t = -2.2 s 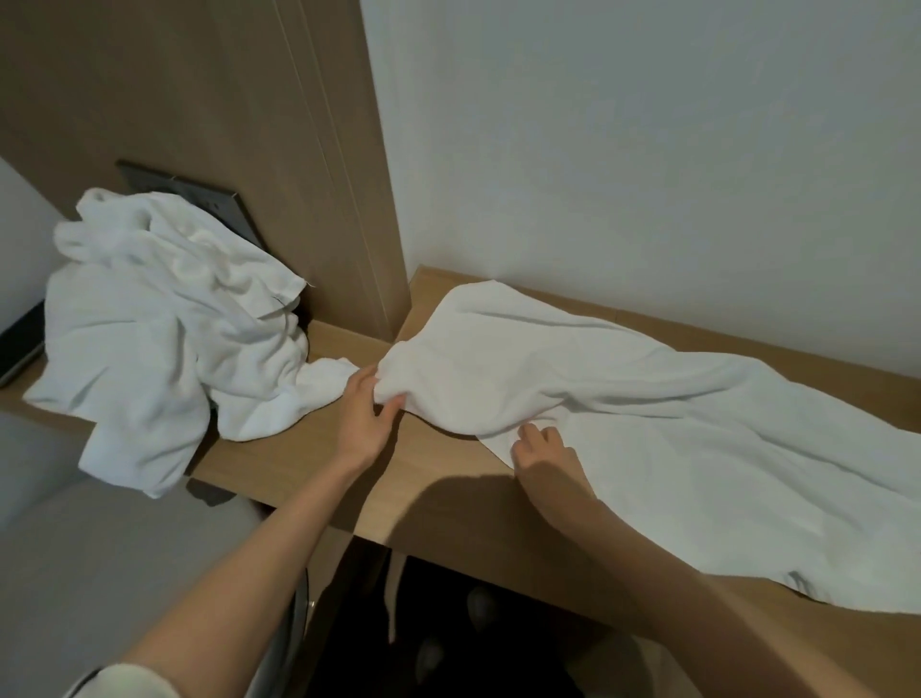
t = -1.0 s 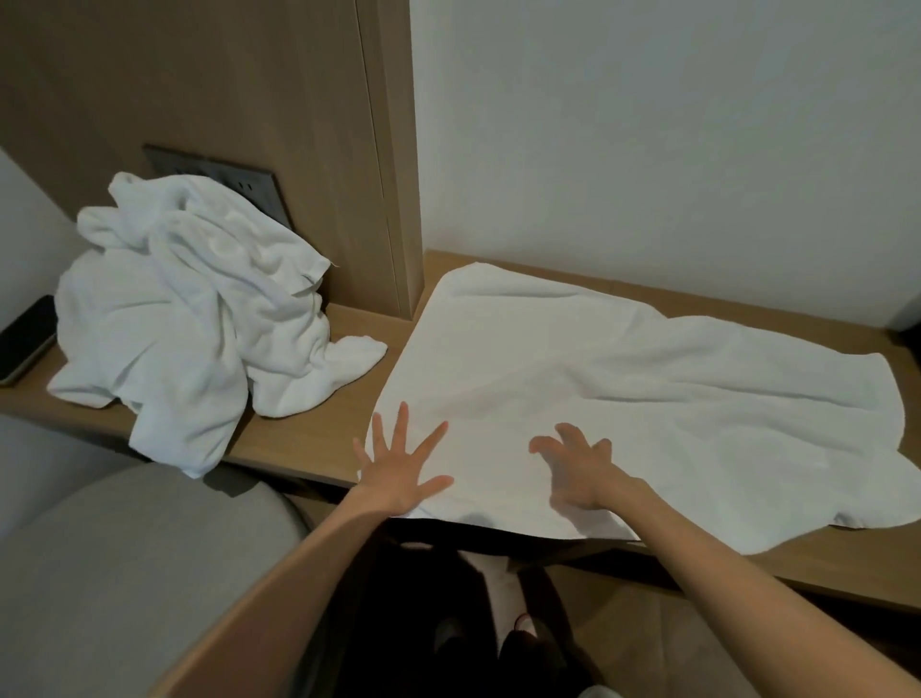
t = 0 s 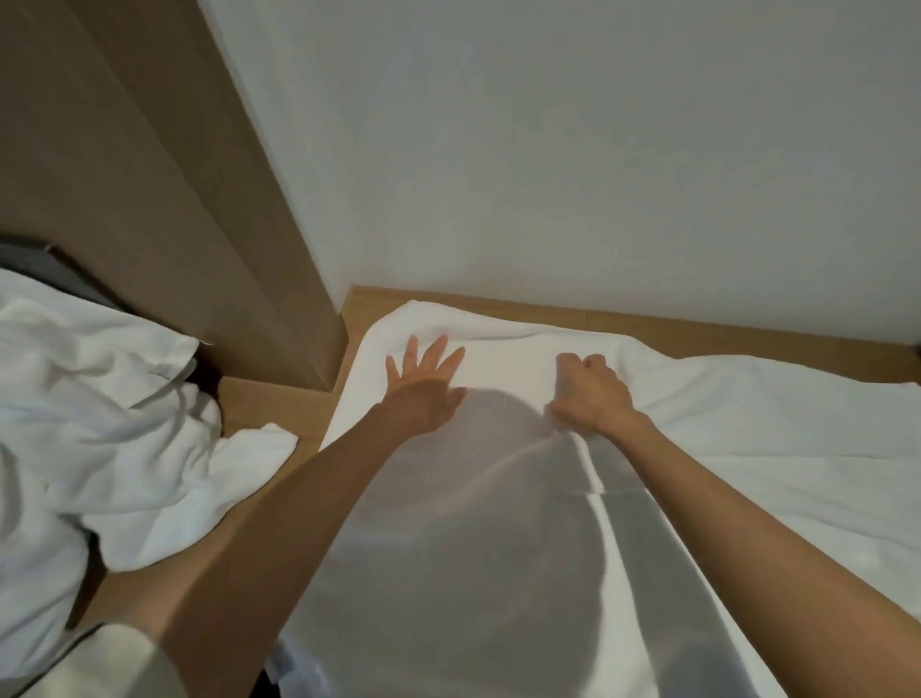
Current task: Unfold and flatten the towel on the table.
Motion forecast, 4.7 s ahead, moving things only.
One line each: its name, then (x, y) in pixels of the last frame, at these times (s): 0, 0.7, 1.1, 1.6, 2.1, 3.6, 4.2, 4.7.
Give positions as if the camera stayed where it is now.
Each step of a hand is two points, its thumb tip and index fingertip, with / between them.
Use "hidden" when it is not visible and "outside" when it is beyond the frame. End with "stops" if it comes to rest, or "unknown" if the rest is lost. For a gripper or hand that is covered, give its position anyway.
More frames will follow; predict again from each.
white towel: (633, 496) (604, 462) (591, 461) (618, 465) (643, 495) (624, 521) (718, 526) (796, 570)
left hand: (462, 386)/(459, 344) (458, 355)/(411, 305) (464, 350)/(425, 300) (457, 336)/(430, 300) (469, 449)/(448, 405) (805, 685)/(778, 607) (826, 640)/(782, 601) (870, 650)/(801, 605)
right hand: (557, 403)/(566, 369) (523, 371)/(523, 306) (486, 368)/(514, 317) (531, 350)/(528, 319) (546, 478)/(546, 431) outside/(896, 621) (914, 605)/outside outside

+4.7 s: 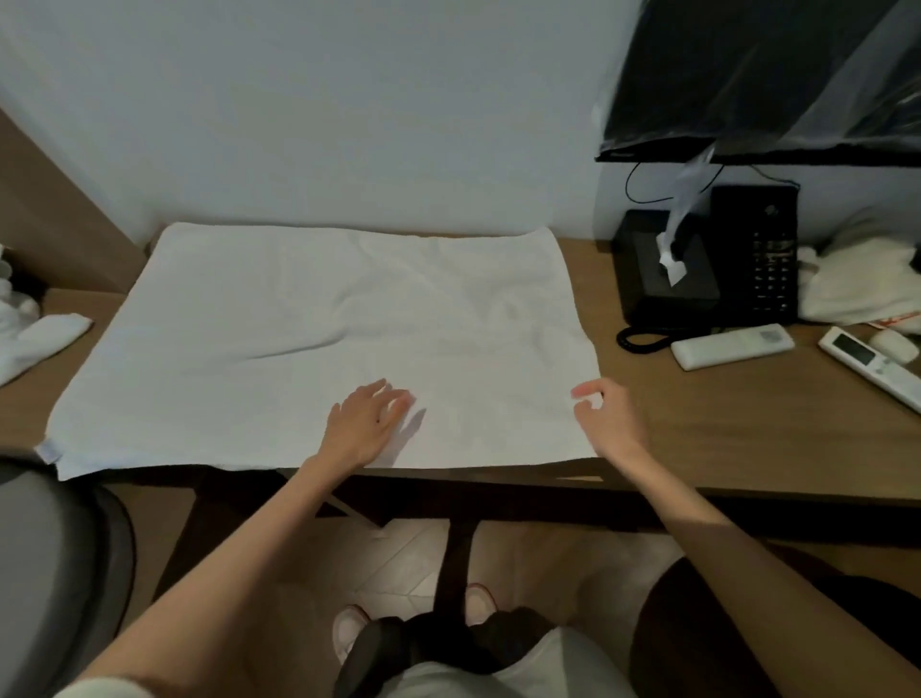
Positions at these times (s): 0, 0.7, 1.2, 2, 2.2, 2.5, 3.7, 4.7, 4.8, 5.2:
white towel: (353, 343) (368, 351) (363, 351) (348, 342) (352, 343) (353, 332) (366, 338) (363, 358) (359, 360) (355, 361)
left hand: (409, 394)/(406, 390) (383, 378)/(371, 348) (347, 347)/(338, 314) (397, 277)/(396, 252) (416, 273)/(412, 249) (419, 274)/(411, 251) (438, 277)/(435, 255) (449, 373)/(436, 341) (443, 392)/(431, 359) (390, 412)/(377, 378)
right hand: (585, 398)/(571, 388) (473, 391)/(461, 353) (380, 357)/(378, 322) (457, 261)/(458, 244) (466, 263)/(469, 245) (469, 254)/(494, 234) (513, 265)/(533, 247) (480, 371)/(490, 338) (476, 399)/(485, 363) (524, 412)/(539, 379)

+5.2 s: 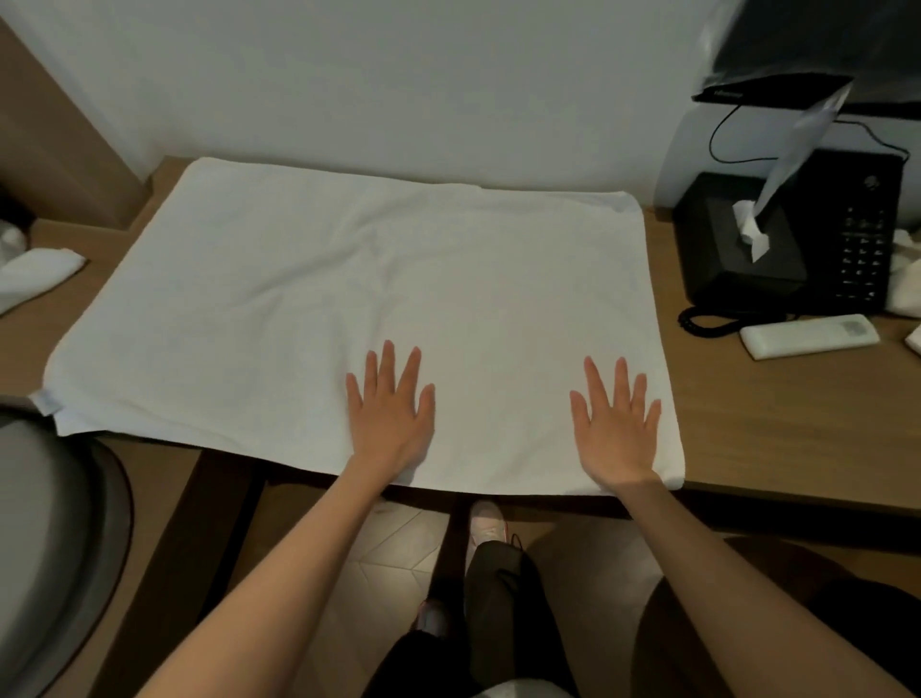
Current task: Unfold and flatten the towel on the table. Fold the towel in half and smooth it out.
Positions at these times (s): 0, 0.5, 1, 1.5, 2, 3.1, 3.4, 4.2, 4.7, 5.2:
white towel: (386, 324) (367, 327) (374, 316) (347, 314) (345, 306) (350, 311) (350, 311) (382, 319) (434, 328) (472, 332)
left hand: (427, 384)/(412, 345) (307, 359)/(294, 316) (251, 264)/(249, 237) (200, 270)/(191, 243) (223, 213)/(219, 182) (62, 277)/(75, 266) outside outside/(3, 347) (279, 280)/(285, 290) (477, 396)/(478, 398)
right hand: (577, 395)/(595, 359) (405, 332)/(414, 292) (309, 259)/(324, 231) (253, 252)/(283, 220) (269, 216)/(277, 189) (165, 231)/(172, 214) (124, 329)/(139, 311) (254, 378)/(281, 345) (502, 403)/(506, 370) (644, 442)/(638, 415)

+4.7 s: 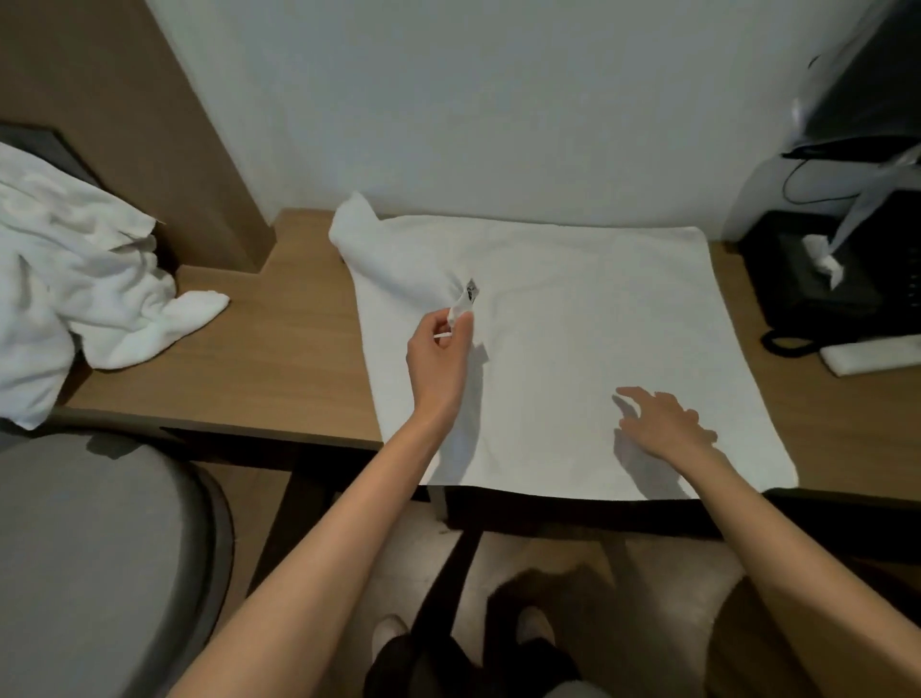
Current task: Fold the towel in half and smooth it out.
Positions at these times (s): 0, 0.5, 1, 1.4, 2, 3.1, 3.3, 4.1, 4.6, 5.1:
white towel: (532, 353) (553, 356) (544, 348) (527, 336) (519, 337) (541, 329) (556, 323) (476, 478) (472, 527) (486, 395)
left hand: (463, 316)/(465, 324) (603, 411)/(601, 413) (608, 395)/(608, 399) (604, 357)/(598, 363) (609, 352)/(610, 343) (461, 420)/(461, 400) (429, 435)/(424, 406) unknown
right hand: (627, 417)/(622, 388) (760, 450)/(749, 426) (753, 423)/(749, 401) (643, 385)/(617, 354) (618, 343)/(621, 334) (678, 243)/(695, 230) (718, 209)/(746, 197) unknown

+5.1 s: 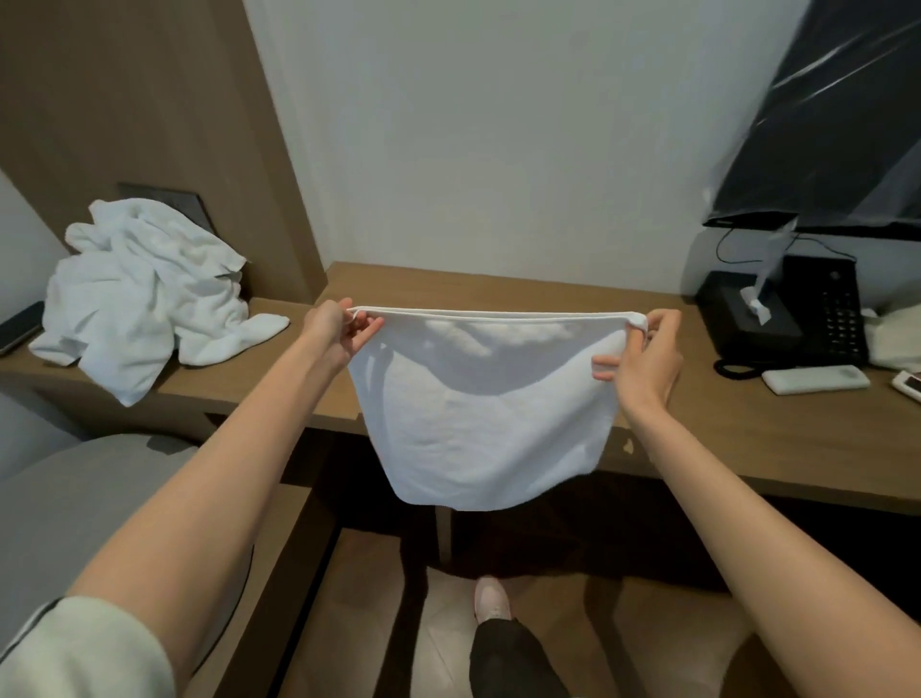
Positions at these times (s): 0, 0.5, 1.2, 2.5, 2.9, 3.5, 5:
white towel: (489, 400) (495, 361) (487, 362) (489, 355) (488, 366) (487, 366) (486, 350)
left hand: (349, 329)/(352, 304) (400, 268)/(397, 266) (423, 283)/(420, 281) (455, 285)/(444, 269) (438, 331)/(428, 313) (394, 356)/(387, 341) (455, 379)/(455, 356)
right hand: (643, 323)/(641, 328) (585, 273)/(587, 271) (568, 286)/(570, 285) (532, 302)/(532, 279) (530, 334)/(532, 321) (567, 373)/(590, 365) (501, 385)/(504, 363)

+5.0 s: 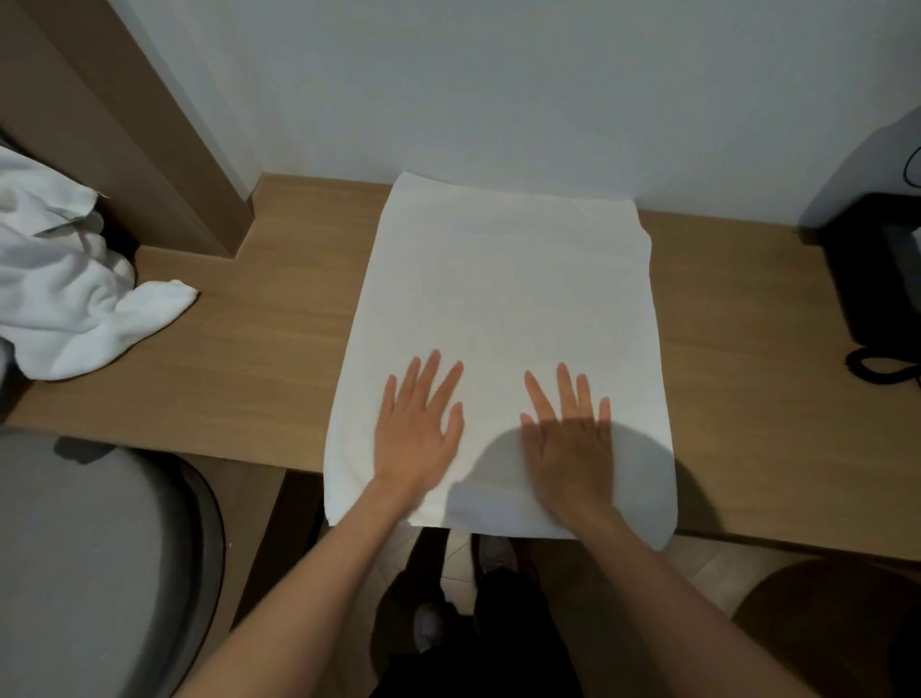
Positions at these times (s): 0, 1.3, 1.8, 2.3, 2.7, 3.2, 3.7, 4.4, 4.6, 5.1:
white towel: (504, 353) (503, 376) (501, 393) (504, 357) (511, 298) (514, 291) (512, 290) (512, 288) (513, 291) (513, 301)
left hand: (456, 402)/(454, 360) (347, 500)/(354, 498) (309, 485)/(296, 473) (328, 365)/(319, 388) (361, 256)/(360, 276) (384, 253)/(387, 271) (386, 251)/(382, 272) (366, 306)/(354, 324) (364, 313)/(357, 334) (359, 330)/(345, 324)
right hand: (527, 415)/(532, 372) (631, 527)/(631, 525) (675, 514)/(696, 493) (697, 399)/(685, 412) (679, 293)/(679, 311) (646, 294)/(641, 308) (640, 283)/(641, 295) (660, 343)/(661, 366) (662, 342)/(662, 362) (665, 380)/(669, 360)

